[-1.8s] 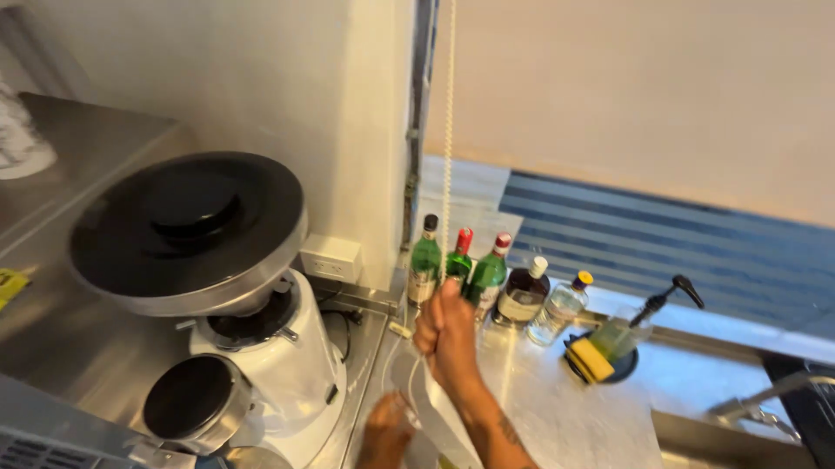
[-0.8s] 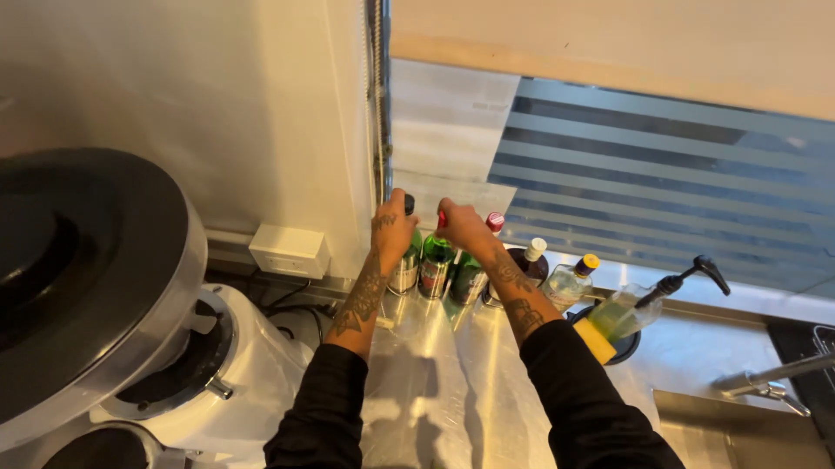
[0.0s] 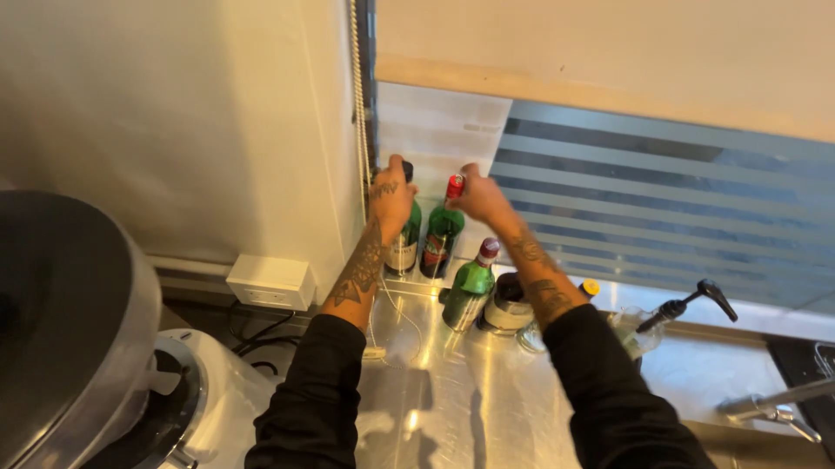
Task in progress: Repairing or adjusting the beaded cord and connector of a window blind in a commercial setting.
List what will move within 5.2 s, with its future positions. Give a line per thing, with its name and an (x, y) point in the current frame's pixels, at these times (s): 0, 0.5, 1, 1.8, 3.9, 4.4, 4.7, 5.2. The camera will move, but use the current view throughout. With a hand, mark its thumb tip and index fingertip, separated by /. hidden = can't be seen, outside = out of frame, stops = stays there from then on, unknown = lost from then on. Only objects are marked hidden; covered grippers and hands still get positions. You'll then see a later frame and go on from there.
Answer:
green Martini bottle with red and white cap: (470, 289) (464, 290) (468, 247) (477, 226) hidden hidden hidden hidden
dark whisky bottle with white cap: (508, 304) (502, 299) (507, 249) (515, 235) hidden hidden hidden hidden
left hand: (418, 188)/(403, 166) (484, 263)/(467, 230) (476, 211)/(469, 193) (450, 318)/(443, 304) unknown
right hand: (456, 203)/(470, 177) (520, 281)/(512, 269) (519, 220)/(513, 216) (571, 272)/(579, 264) outside outside outside outside

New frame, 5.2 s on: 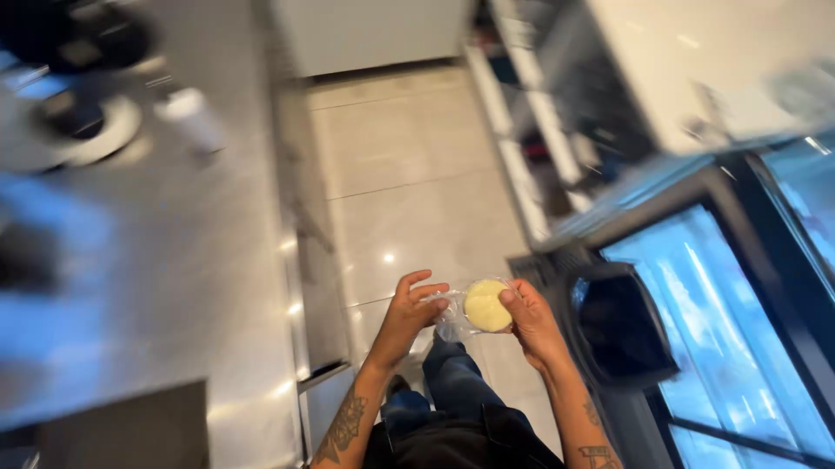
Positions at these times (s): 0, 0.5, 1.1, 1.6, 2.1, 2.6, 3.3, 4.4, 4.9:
plastic-wrapped yellow cookie: (487, 305) (774, 397) outside outside outside outside outside hidden hidden
left hand: (450, 311)/(441, 281) (716, 394)/(719, 389) outside outside outside outside outside outside outside
right hand: (502, 294)/(494, 293) (768, 409)/(758, 412) outside outside outside outside outside outside outside

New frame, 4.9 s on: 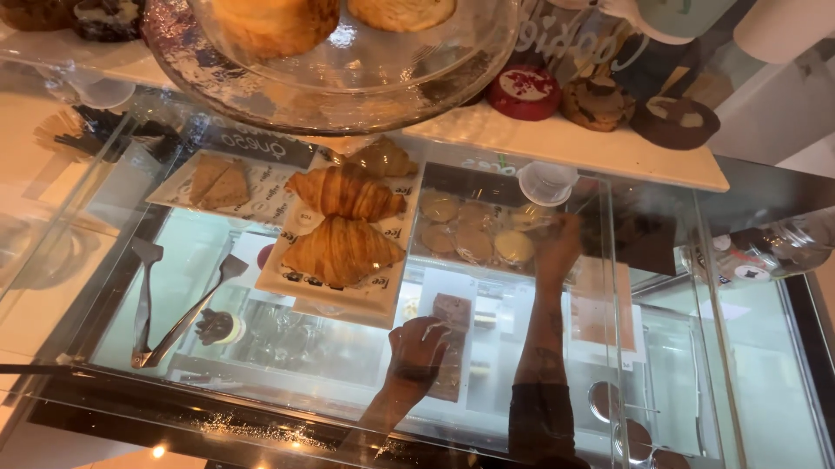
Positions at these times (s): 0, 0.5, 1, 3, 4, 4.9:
left hand: (443, 345)/(446, 328) (444, 348)/(445, 333) (433, 356)/(431, 344) unknown
right hand: (553, 221)/(556, 215) (509, 213)/(507, 203) (503, 211)/(496, 194) outside unknown

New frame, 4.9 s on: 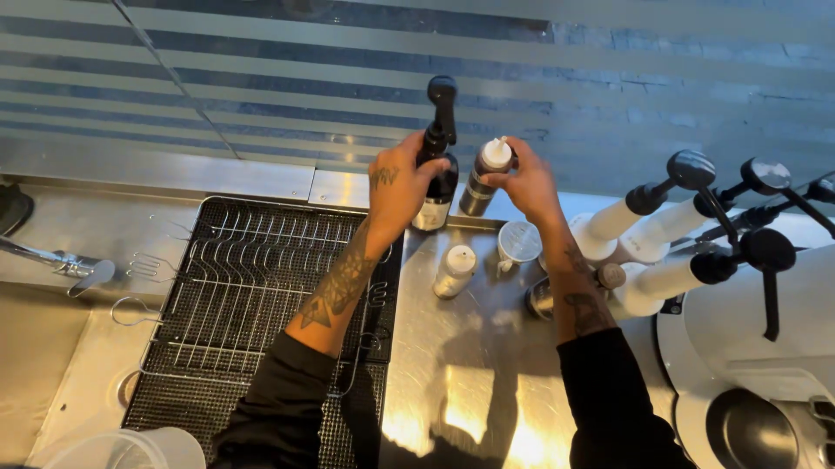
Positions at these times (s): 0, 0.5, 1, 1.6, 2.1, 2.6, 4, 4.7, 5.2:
small white squeeze bottle: (454, 271) (454, 271) (442, 274) (448, 236) (438, 231) stops
white bottle with black pump: (603, 228) (603, 228) (603, 228) (579, 245) (585, 187) (578, 192) (546, 164) (531, 180) (531, 180)
clear bottle with black pump: (737, 224) (737, 224) (737, 224) (737, 224) (737, 224) (737, 224) (737, 224) (664, 197) (639, 197)
brown glass bottle with cork top: (548, 297) (548, 297) (548, 297) (548, 297) (548, 297) (566, 298) (558, 297) (567, 294) (566, 291)
left hand: (447, 160)/(435, 136) (448, 132)/(435, 112) (451, 306)/(424, 252) (459, 248)/(433, 214) (529, 317)/(491, 278) (568, 335)/(541, 270) (542, 186)/(539, 138) (556, 336)/(555, 273) (559, 323)/(555, 264)
right hand: (484, 180)/(502, 140) (506, 306)/(516, 274) (602, 274)/(621, 265) (599, 210)/(629, 194) (610, 154)/(640, 142) (647, 315)/(664, 309) (642, 188)/(647, 159) (717, 176)/(744, 173) (695, 260)/(701, 253)

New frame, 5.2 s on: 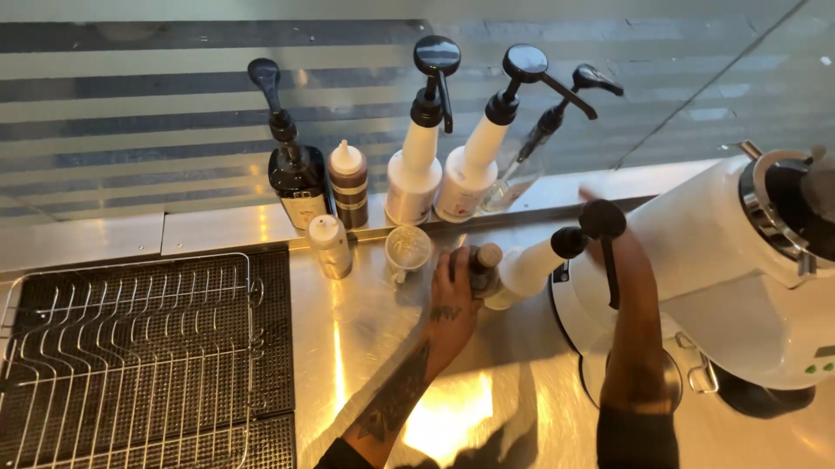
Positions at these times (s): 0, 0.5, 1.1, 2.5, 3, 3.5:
white bottle with black pump: (524, 271) (546, 254) (542, 214) (538, 159) stops
clear bottle with black pump: (518, 173) (518, 173) (540, 152) (528, 213) (535, 241) (535, 241)
brown glass bottle with cork top: (479, 271) (491, 227) (475, 224) stops
left hand: (481, 303)/(465, 247) (490, 259)/(477, 200) (582, 223)/(559, 174) (485, 377)/(490, 360) unknown
right hand: (589, 218)/(593, 210) (529, 260)/(552, 242) (532, 144)/(560, 112) (515, 201)/(543, 186) outside outside

